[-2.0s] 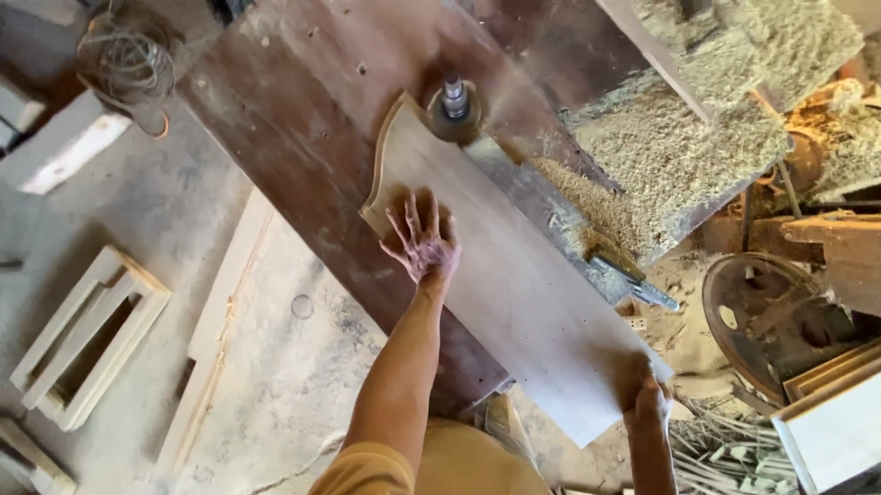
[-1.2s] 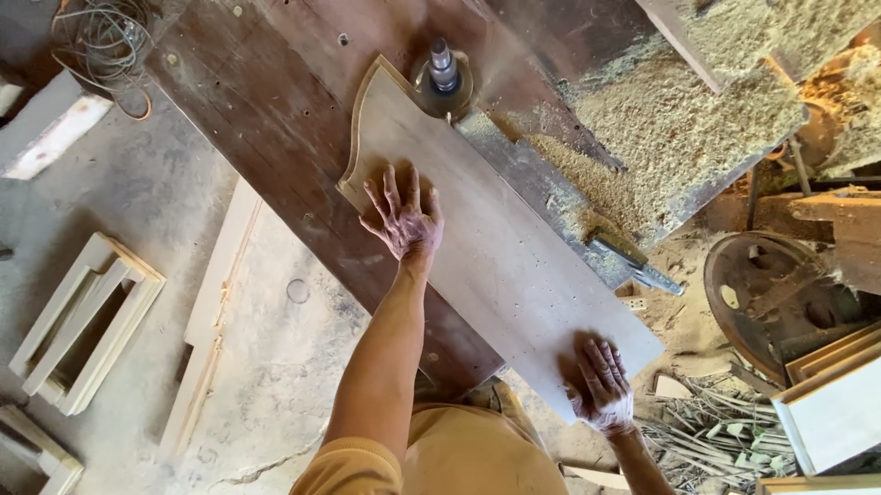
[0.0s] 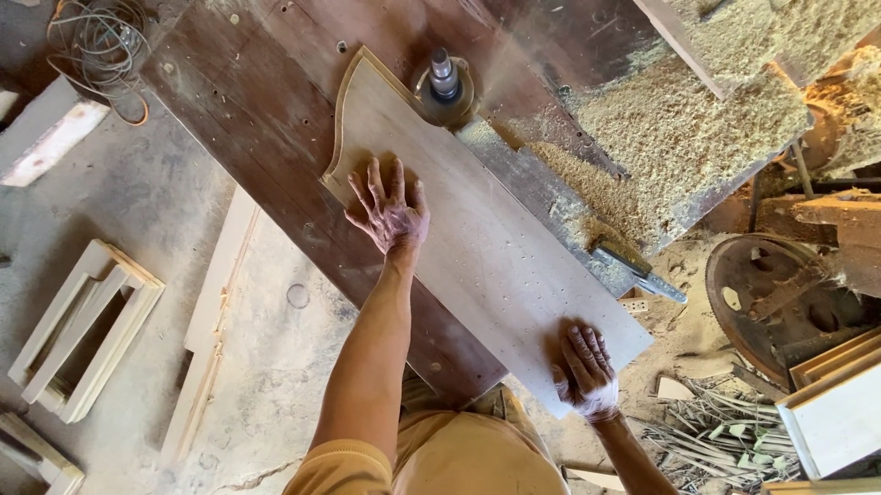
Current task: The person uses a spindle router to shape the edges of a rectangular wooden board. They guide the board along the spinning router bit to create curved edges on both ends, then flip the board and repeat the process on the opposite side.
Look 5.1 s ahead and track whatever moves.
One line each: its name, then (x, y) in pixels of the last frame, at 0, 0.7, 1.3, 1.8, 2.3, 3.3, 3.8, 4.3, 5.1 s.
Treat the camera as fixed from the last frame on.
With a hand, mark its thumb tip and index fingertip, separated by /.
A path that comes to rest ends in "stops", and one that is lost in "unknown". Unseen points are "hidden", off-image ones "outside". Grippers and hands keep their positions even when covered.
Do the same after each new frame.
wooden board with curved end: (479, 247) (468, 238) (462, 231) (455, 224) (447, 214) (433, 200) (427, 193) (422, 188) (412, 178)
left hand: (418, 182)/(398, 161) (408, 172)/(389, 151) (402, 168)/(384, 146) (396, 157)/(375, 137) (389, 151)/(369, 131) (376, 138)/(355, 119) (369, 130)/(348, 112) (364, 126)/(343, 106) (356, 118)/(337, 99)
right hand: (556, 367)/(563, 340) (546, 356)/(553, 331) (540, 352)/(545, 330) (530, 342)/(531, 323) (526, 335)/(524, 317) (512, 321)/(512, 303) (505, 314)/(505, 297) (500, 308)/(499, 292) (491, 304)/(491, 286)

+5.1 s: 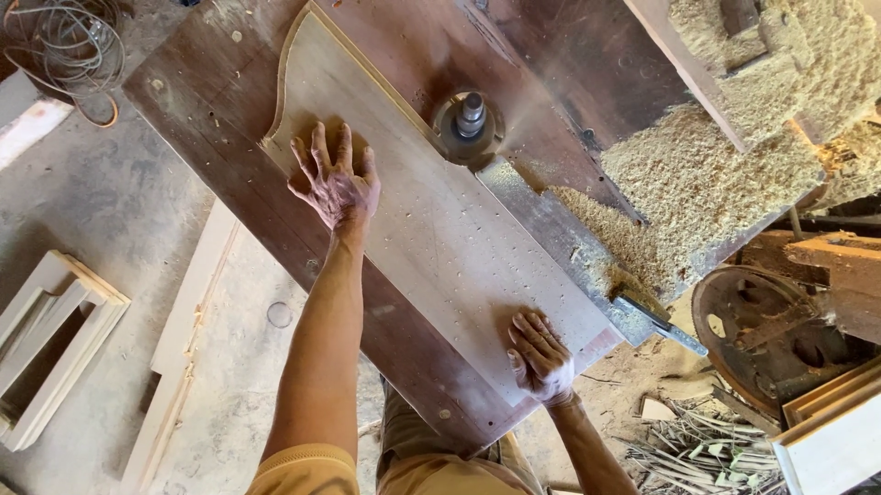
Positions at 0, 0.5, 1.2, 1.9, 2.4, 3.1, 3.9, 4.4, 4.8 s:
wooden board with curved end: (428, 217) (419, 209) (410, 197) (400, 185) (389, 177) (379, 162) (365, 147) (357, 137) (349, 128)
left hand: (368, 151)/(349, 130) (361, 142)/(342, 122) (350, 132)/(331, 111) (341, 121)/(320, 100) (334, 111)/(312, 90) (322, 100)/(301, 79) (309, 83)/(284, 59) (301, 73)/(277, 50) (295, 66)/(270, 43)
right hand: (510, 353)/(508, 333) (503, 341)/(501, 325) (493, 329)/(491, 314) (484, 318)/(482, 303) (477, 309)/(474, 294) (465, 298)/(463, 284) (454, 282)/(451, 264) (445, 271)/(444, 254) (439, 264)/(437, 248)

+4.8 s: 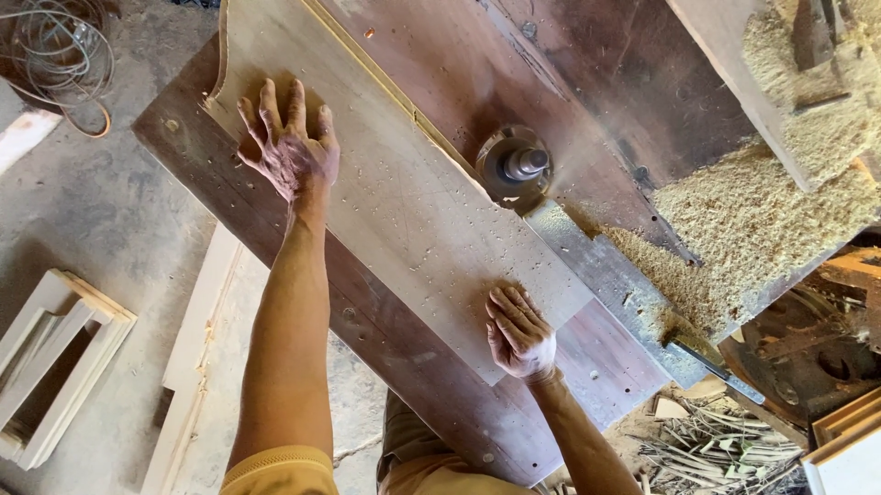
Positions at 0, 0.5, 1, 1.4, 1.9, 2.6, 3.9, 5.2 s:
wooden board with curved end: (390, 179) (382, 169) (372, 159) (366, 150) (361, 140) (347, 125) (327, 98) (311, 79)
left hand: (326, 108)/(298, 83) (317, 97)/(289, 73) (307, 86)/(279, 61) (299, 77)/(271, 52) (290, 65)/(262, 40) (277, 49)/(249, 25) (255, 23)/outside (272, 48)/(230, 15)
right hand: (490, 323)/(486, 304) (481, 314)/(478, 294) (473, 304)/(469, 285) (466, 296)/(462, 277) (457, 288)/(455, 267) (445, 274)/(442, 254) (423, 247)/(421, 229) (406, 231)/(405, 211)

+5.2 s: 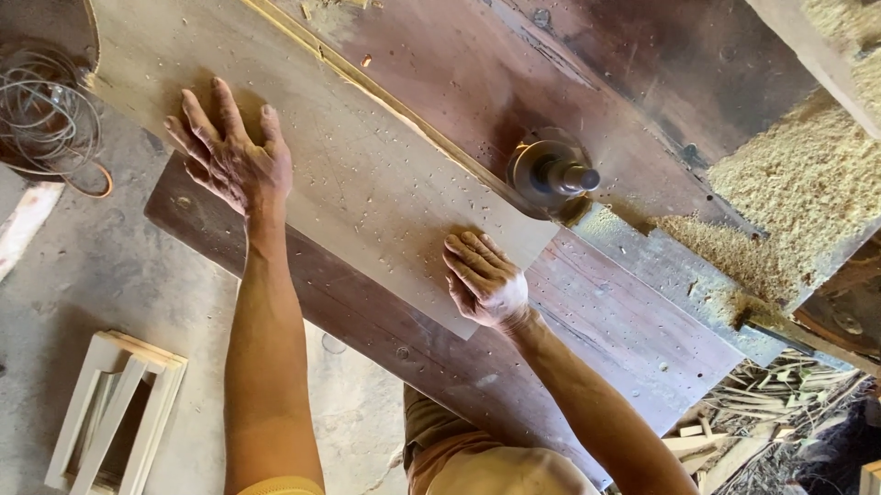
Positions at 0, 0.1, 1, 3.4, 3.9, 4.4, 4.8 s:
wooden board with curved end: (317, 135) (317, 132) (305, 119) outside outside outside outside
left hand: (266, 107)/(215, 81) (264, 104)/(214, 79) (246, 90)/(197, 67) outside unknown
right hand: (448, 273)/(442, 252) (446, 272)/(441, 251) (432, 264)/(426, 241) (688, 417)/(746, 379) outside outside outside

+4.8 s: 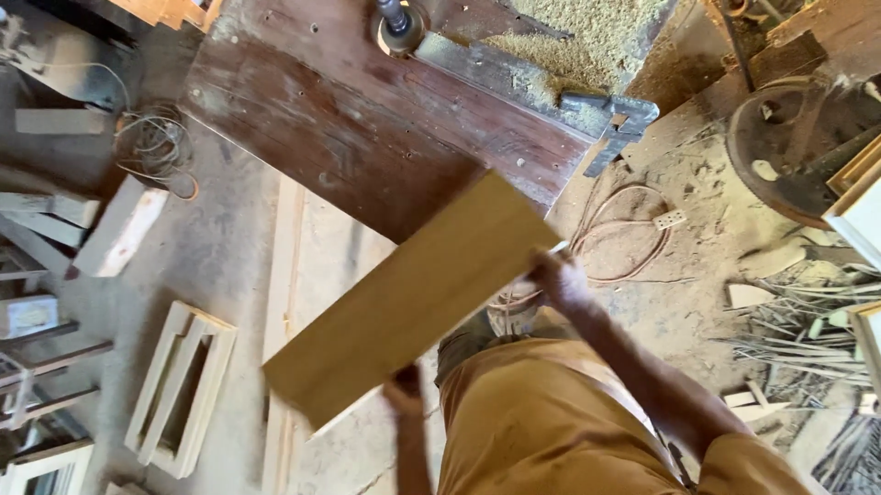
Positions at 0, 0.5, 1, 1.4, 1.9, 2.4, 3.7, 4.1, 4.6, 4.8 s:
wooden board with curved end: (413, 298) (451, 272) (436, 258) (417, 236) (395, 217) (386, 210) (373, 202) (369, 199) (362, 195) (360, 194)
left hand: (391, 363)/(393, 354) (344, 406)/(359, 394) (367, 378)/(373, 368) (363, 350)/(367, 351) (342, 332)/(350, 339) (333, 326)/(341, 336) (310, 309)/(323, 322) (308, 308)/(319, 317) stops
right hand: (529, 256)/(530, 256) (576, 209)/(580, 212) (479, 215)/(477, 190) (440, 212)/(436, 174) (418, 192)/(410, 156) (409, 185)/(400, 151) (397, 180)/(385, 149) (394, 177)/(382, 145) (385, 169)/(373, 135) (382, 166)/(370, 134)

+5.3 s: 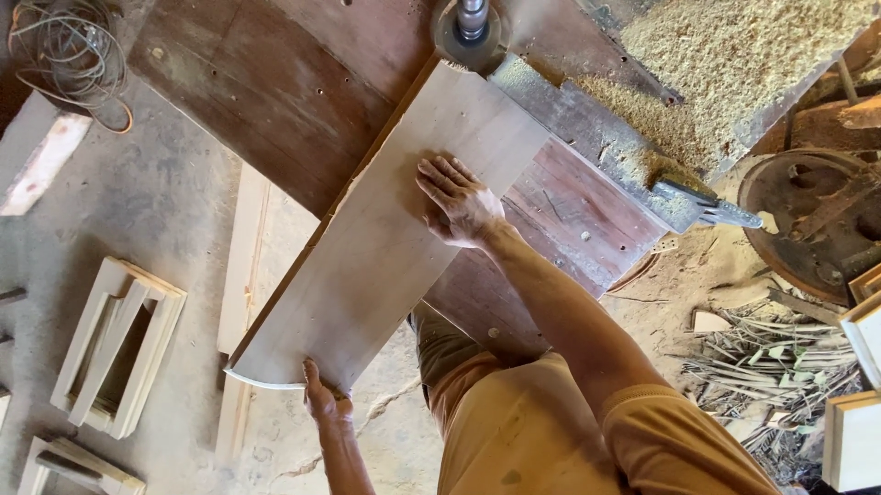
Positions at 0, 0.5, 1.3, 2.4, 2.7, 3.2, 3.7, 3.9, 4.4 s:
wooden board with curved end: (391, 234) (384, 231) (374, 220) (361, 209) (356, 203) (349, 196) (342, 190) (340, 188) (335, 184)
left hand: (305, 360)/(313, 359) (300, 356)/(307, 356) (293, 347)/(298, 351) (277, 336)/(283, 340) (270, 332)/(278, 337) (262, 326)/(269, 332) (257, 319)/(264, 325) (253, 316)/(261, 322) (249, 314)/(258, 320)
right hand: (425, 215)/(415, 175) (420, 209)/(409, 172) (410, 201)/(400, 163) (396, 188)/(385, 152) (392, 182)/(381, 147) (383, 177)/(374, 143) (378, 170)/(370, 140) (377, 168)/(368, 138) (371, 164)/(361, 133)

